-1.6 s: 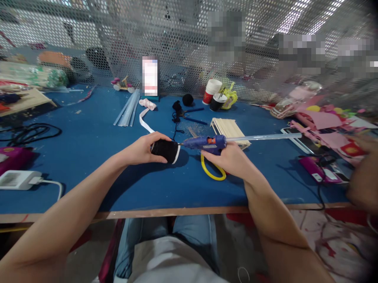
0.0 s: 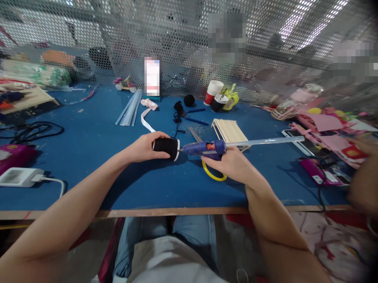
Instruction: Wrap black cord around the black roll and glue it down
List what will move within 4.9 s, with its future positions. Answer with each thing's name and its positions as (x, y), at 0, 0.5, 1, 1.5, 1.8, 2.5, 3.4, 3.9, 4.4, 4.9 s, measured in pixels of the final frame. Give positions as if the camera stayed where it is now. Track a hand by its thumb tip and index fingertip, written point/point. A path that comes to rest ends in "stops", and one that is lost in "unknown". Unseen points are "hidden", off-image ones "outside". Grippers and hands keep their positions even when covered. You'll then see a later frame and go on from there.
blue hot glue gun: (208, 149) (209, 143) (208, 140) (209, 141) (209, 143) (210, 145) (211, 145) (228, 124) (231, 121) (228, 124)
right hand: (205, 157)/(207, 162) (205, 152)/(211, 158) (204, 149)/(215, 154) (204, 151)/(215, 156) (204, 153)/(212, 158) (205, 155)/(217, 161) (205, 155)/(216, 161) (221, 133)/(219, 139) (228, 126)/(234, 132) (232, 127)/(237, 127)

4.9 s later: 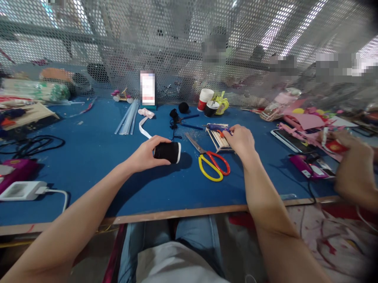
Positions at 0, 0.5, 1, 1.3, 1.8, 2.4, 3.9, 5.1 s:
black cord-wrapped roll with white rim: (168, 152) (177, 161) (173, 159) (174, 163) (177, 166) (179, 162) (170, 147) (176, 156)
black cord: (174, 136) (174, 136) (189, 142) (192, 145) (190, 147) (188, 139) (184, 137) (185, 142)
left hand: (171, 162)/(171, 143) (175, 172)/(182, 152) (176, 168)/(177, 148) (177, 172)/(177, 154) (178, 179)/(181, 157) (178, 177)/(182, 151) (174, 156)/(169, 138) (177, 167)/(177, 146)
right hand: (225, 130)/(229, 130) (179, 135)/(173, 152) (192, 130)/(192, 136) (194, 129)/(197, 137) (187, 133)/(193, 141) (183, 139)/(189, 146) (188, 137)/(188, 144) (190, 140)/(188, 146)

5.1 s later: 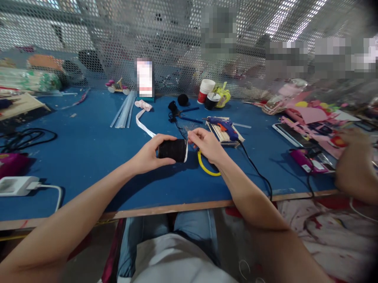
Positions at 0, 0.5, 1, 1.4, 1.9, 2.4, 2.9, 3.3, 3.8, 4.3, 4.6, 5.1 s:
black cord-wrapped roll with white rim: (174, 150) (176, 154) (180, 160) (175, 154) (170, 146) (168, 143) (168, 144) (166, 148) stops
blue hot glue gun: (224, 125) (224, 125) (224, 125) (224, 125) (223, 122) (228, 116) (210, 127) (208, 137) (206, 141) (207, 145) stops
black cord: (184, 135) (176, 135) (177, 134) stops
left hand: (175, 161)/(175, 140) (176, 165)/(176, 144) (179, 172)/(183, 147) (177, 165)/(181, 144) (173, 156)/(173, 136) (172, 153)/(170, 133) (170, 153)/(171, 134) (169, 155)/(169, 139) stops
right hand: (189, 133)/(187, 140) (182, 142)/(178, 144) (178, 139)/(178, 140) (198, 123)/(197, 127) (226, 130)/(227, 131) (227, 129)/(231, 122) (206, 140)/(205, 142) (202, 147)/(209, 154) (203, 149)/(206, 156) (204, 153)/(204, 155) stops

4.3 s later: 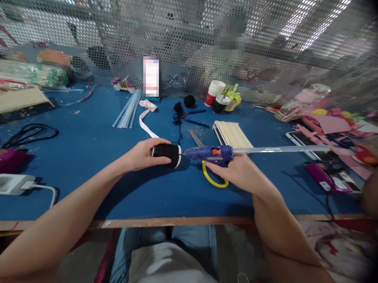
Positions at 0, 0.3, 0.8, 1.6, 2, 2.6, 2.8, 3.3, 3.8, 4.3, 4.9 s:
blue hot glue gun: (213, 154) (213, 155) (214, 154) (212, 151) (210, 150) (213, 156) (213, 159) (213, 151) (207, 148) (241, 122) (231, 128)
right hand: (209, 163)/(209, 165) (209, 163)/(209, 164) (209, 162)/(209, 165) (209, 159)/(215, 166) (208, 158)/(217, 167) (210, 165)/(214, 170) (210, 167)/(219, 173) (209, 160)/(212, 165) (204, 157)/(215, 164) (232, 130)/(237, 133) (235, 131)/(241, 132)

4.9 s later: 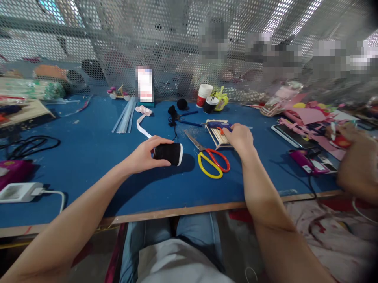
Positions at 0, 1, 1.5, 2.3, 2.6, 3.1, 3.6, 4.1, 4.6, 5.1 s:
black cord-wrapped roll with white rim: (169, 153) (173, 160) (175, 163) (176, 160) (176, 160) (175, 158) (175, 156) (169, 146) (167, 147) (170, 152)
black cord: (175, 134) (189, 144) (189, 145) (183, 137) (182, 137) (181, 138) (180, 137) (176, 130) (176, 130) (178, 137)
left hand: (170, 163)/(173, 143) (174, 170)/(177, 147) (176, 173)/(179, 153) (176, 173)/(180, 149) (176, 172)/(180, 149) (176, 170)/(179, 148) (176, 167)/(177, 145) (173, 158)/(172, 137) (171, 152)/(169, 137) (174, 160)/(174, 138)
right hand: (225, 128)/(230, 129) (191, 131)/(192, 137) (189, 132)/(192, 139) (181, 140)/(187, 147) (180, 142)/(187, 148) (180, 142)/(186, 148) (180, 140)/(187, 148) (176, 152)/(175, 150) (176, 153)/(175, 151) (179, 146)/(183, 152)

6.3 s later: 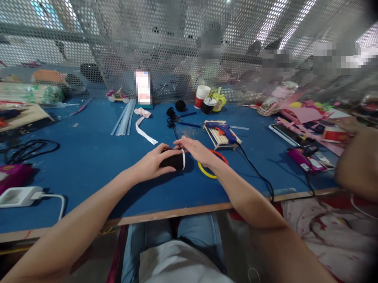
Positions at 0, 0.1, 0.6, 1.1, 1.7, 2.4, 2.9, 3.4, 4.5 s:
black cord-wrapped roll with white rim: (173, 160) (174, 160) (174, 160) (168, 151) (168, 152) (164, 152) stops
blue hot glue gun: (223, 129) (223, 129) (223, 129) (220, 128) (216, 119) (204, 142) (202, 147) (202, 151) (204, 150)
left hand: (174, 169)/(182, 152) (175, 171)/(183, 153) (176, 170)/(181, 151) (172, 160)/(172, 143) (172, 160)/(172, 143) (169, 158)/(169, 143) (168, 157)/(168, 143) (168, 154)/(167, 142) (168, 158)/(168, 143)
right hand: (182, 137)/(175, 146) (181, 133)/(172, 147) (181, 122)/(182, 132) (222, 134)/(225, 134) (217, 132)/(219, 129) (198, 152)/(204, 157) (199, 153)/(199, 156) (198, 158)/(205, 158) (199, 156)/(206, 158)

